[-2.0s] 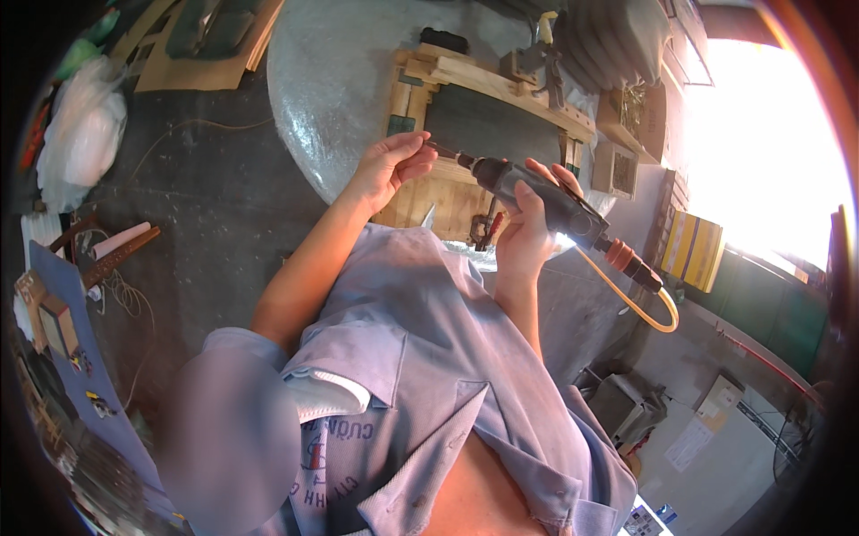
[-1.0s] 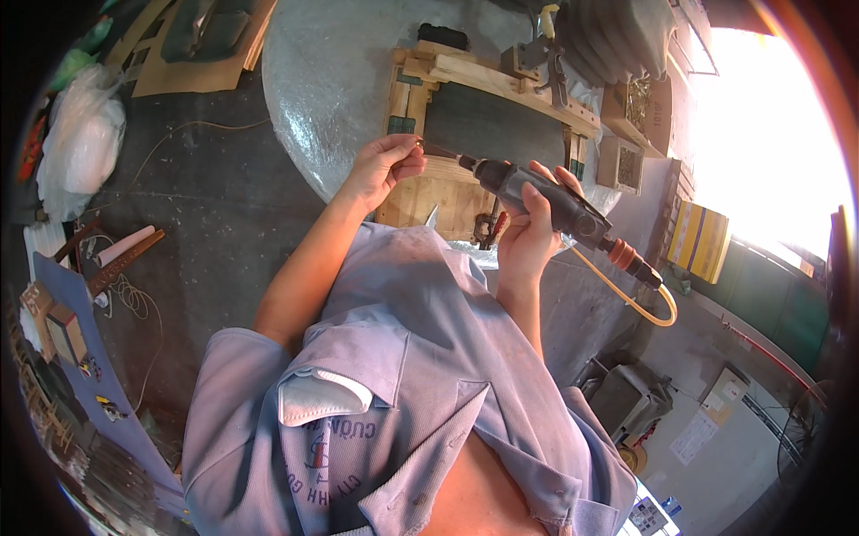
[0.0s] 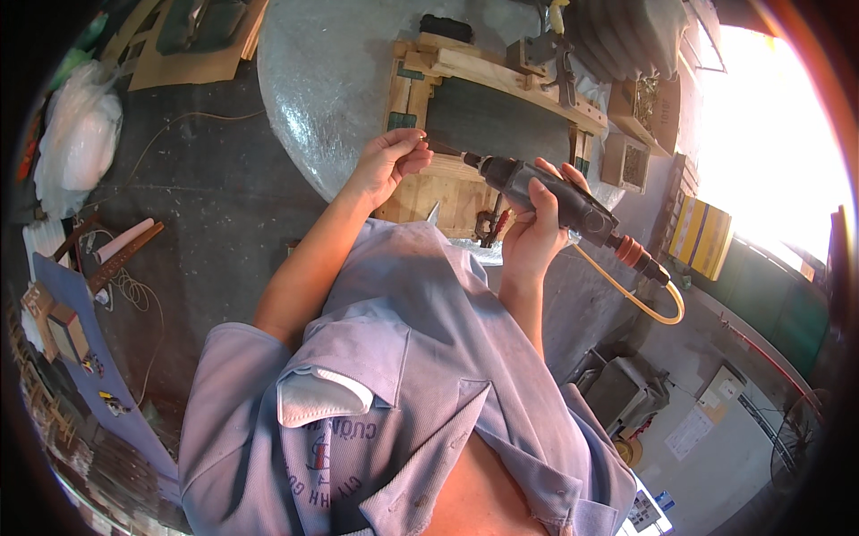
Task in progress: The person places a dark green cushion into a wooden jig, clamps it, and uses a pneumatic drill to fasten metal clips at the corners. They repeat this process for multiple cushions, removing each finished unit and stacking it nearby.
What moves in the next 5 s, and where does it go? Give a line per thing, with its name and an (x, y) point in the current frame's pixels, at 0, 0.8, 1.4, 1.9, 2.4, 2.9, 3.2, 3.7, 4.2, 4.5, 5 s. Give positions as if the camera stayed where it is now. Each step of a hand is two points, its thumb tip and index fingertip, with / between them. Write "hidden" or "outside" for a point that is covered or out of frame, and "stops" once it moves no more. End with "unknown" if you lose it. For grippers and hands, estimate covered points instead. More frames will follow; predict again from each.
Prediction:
pneumatic drill: (561, 201) (568, 184) (549, 146) (519, 109) (485, 62) (588, 213) (588, 221) (594, 170) (617, 156) hidden hidden
long wooden clamping bar: (505, 79) (505, 79) (505, 79) (505, 79) (505, 79) (505, 79) (505, 79) (505, 79) (505, 79) (505, 79) (506, 118)
yellow-handled toggle clamp: (558, 46) (558, 46) (558, 46) (558, 46) (558, 46) (558, 46) (558, 46) (558, 46) (541, 51) (583, 39) (553, 46)
left hand: (412, 136)/(420, 135) (419, 131)/(425, 136) (420, 112)/(387, 83) (430, 120)/(389, 92) (430, 119)/(391, 92) (418, 113)/(376, 96) (411, 104)/(365, 92) (403, 105)/(363, 95) (410, 113)/(370, 103) (411, 110)/(371, 100) (422, 117)/(384, 95)
right hand: (537, 185)/(567, 165) (540, 174)/(572, 149) (508, 131)/(550, 114) (480, 101)/(517, 84) (448, 76)/(466, 57) (603, 215)/(602, 205) (597, 226)/(591, 212) (591, 180)/(581, 167) outside outside (503, 204)/(501, 202)

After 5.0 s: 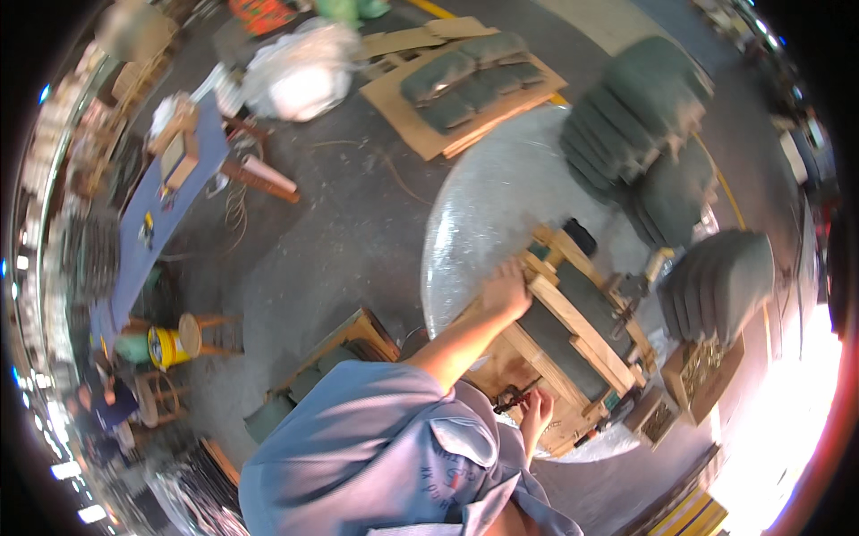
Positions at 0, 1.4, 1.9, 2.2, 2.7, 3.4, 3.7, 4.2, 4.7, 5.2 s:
dark green cushion: (570, 335) (575, 332) (574, 326) (572, 324) (574, 332) (658, 387) (638, 361) (695, 489) (774, 345) (758, 271)
long wooden clamping bar: (580, 326) (495, 207) (484, 220) (482, 215) (484, 214) (493, 224) stops
left hand: (523, 290)/(509, 257) (487, 252)/(470, 233) (488, 252)/(472, 232) (482, 256)/(465, 236) (483, 252)/(464, 234) (548, 346)/(587, 335) (584, 374)/(598, 352) (673, 425)/(702, 452) (785, 303)/(795, 284) (746, 424)/(764, 414)
right hand: (536, 392)/(536, 389) (543, 364)/(558, 356) (542, 364)/(552, 361) (563, 359)/(557, 364) (590, 344)/(584, 343) (598, 457)/(632, 437) (551, 453)/(560, 442) (648, 524)/(665, 494) (723, 431)/(734, 411) (743, 306)/(743, 302)

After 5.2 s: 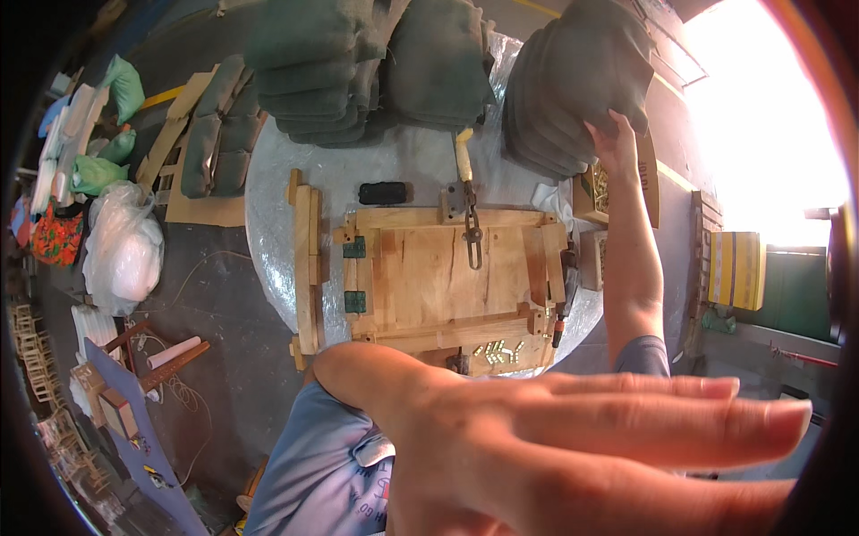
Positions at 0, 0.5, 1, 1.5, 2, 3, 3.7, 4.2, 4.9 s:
dark green cushion: (438, 60) (438, 60) (447, 59) (479, 12) (561, 284) (549, 335) (458, 268) (454, 272) (439, 269)
wooden flap with green hinges: (553, 263) (553, 263) (553, 263) (553, 263) (553, 263) (553, 263) (553, 263) (554, 238) (548, 253)
left hand: outside outside/(468, 530) (425, 92)/(420, 109) (428, 66)/(424, 54) (510, 333)/(504, 293) (393, 306)/(384, 294) (374, 307)/(364, 288) (545, 266)/(542, 237) (528, 265)/(524, 238)
right hand: (610, 111)/(608, 105) (607, 103)/(607, 102) (536, 288)/(538, 279) (527, 337)/(529, 321) (547, 455)/(598, 358) (580, 390)/(572, 375) (486, 310)/(475, 309) (549, 254)/(551, 263) (539, 265)/(544, 272)

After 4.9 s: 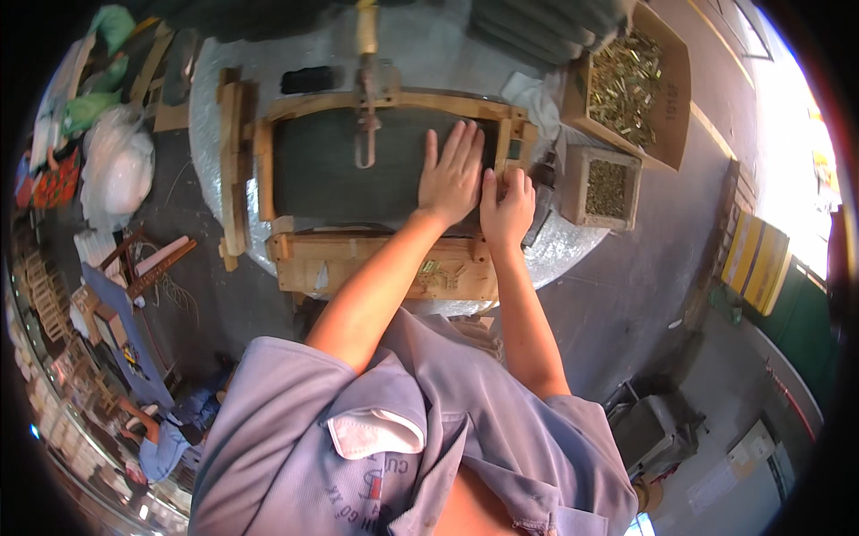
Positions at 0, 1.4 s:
left hand: (483, 169)/(481, 135) (331, 258)/(330, 234)
right hand: (496, 173)/(505, 182) (474, 252)/(498, 239)

